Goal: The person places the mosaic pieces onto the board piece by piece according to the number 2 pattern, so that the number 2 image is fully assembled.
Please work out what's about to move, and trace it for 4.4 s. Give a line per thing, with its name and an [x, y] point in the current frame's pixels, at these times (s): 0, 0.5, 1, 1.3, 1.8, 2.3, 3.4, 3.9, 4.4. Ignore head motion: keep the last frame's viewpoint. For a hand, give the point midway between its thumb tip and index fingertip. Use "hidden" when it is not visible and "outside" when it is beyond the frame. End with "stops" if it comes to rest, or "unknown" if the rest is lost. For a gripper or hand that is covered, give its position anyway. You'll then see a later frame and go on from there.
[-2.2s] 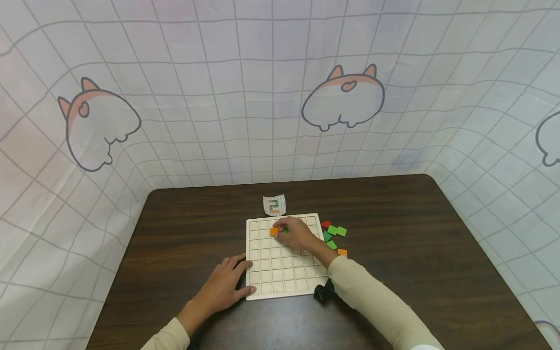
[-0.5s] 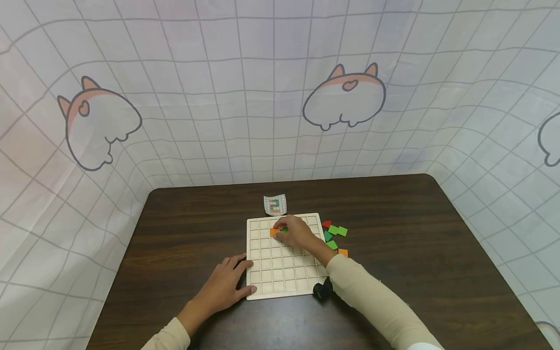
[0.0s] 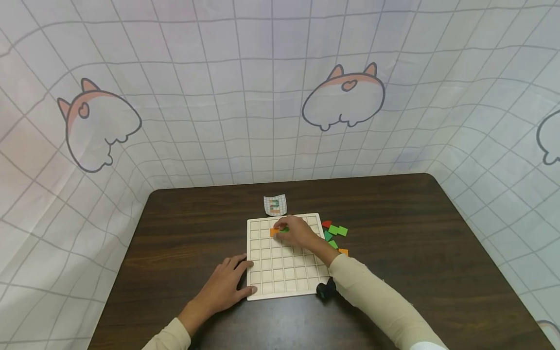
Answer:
right hand: [274, 231] [286, 227] [315, 220] [327, 221] [337, 226] [338, 227] stops

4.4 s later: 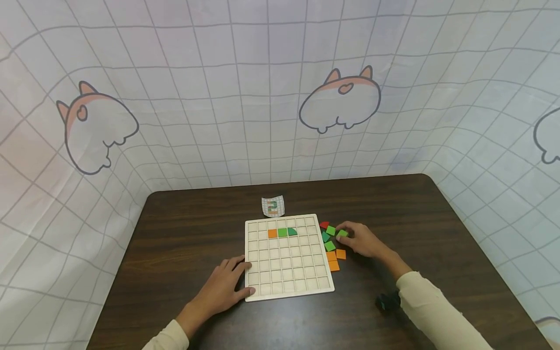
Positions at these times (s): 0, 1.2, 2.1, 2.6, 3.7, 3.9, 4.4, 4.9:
light green square tile: [342, 234] [321, 236] [305, 243] [305, 244] [297, 241] stops
right hand: [333, 232] [314, 235] [304, 239] [301, 243] [296, 239] stops

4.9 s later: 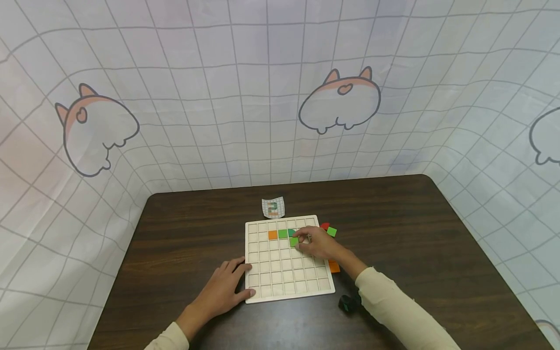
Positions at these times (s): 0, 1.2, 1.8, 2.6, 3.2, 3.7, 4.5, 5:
right hand: [293, 240] [293, 241] [292, 240] [316, 221] [323, 235] stops

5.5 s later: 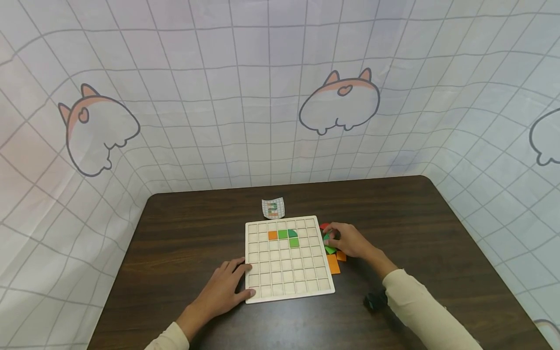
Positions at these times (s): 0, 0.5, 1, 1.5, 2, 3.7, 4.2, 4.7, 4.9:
dark green quarter-circle tile: [327, 238] [327, 238] [323, 237] [321, 236] [317, 238] [302, 247] [299, 250] stops
right hand: [322, 236] [322, 239] [319, 236] [315, 237] [313, 239] [302, 243] [297, 247] stops

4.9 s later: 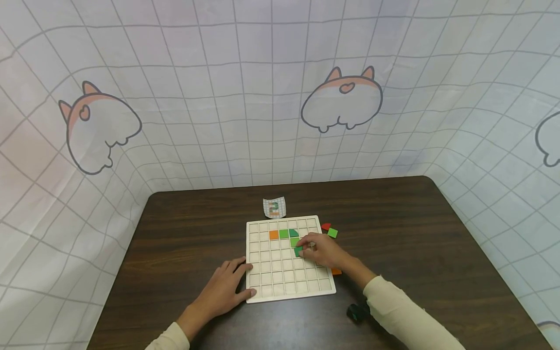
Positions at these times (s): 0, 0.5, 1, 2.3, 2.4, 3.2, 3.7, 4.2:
right hand: [296, 248] [296, 248] [295, 249] [295, 248] [295, 248] [324, 231] stops

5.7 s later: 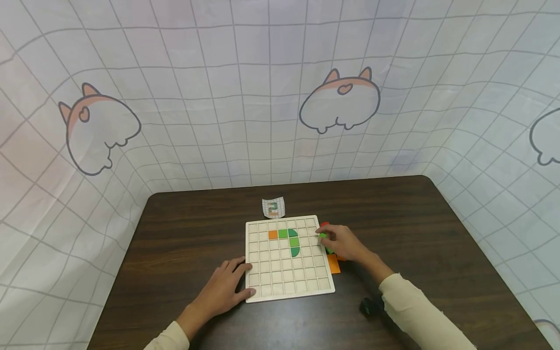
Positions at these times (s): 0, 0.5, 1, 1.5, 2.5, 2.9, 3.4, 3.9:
light green square tile: [323, 236] [316, 237] [310, 239] [302, 243] [294, 249] [290, 252] [287, 253] [286, 253]
right hand: [315, 234] [308, 235] [306, 237] [301, 241] [293, 247] [289, 249] [286, 251] [284, 250]

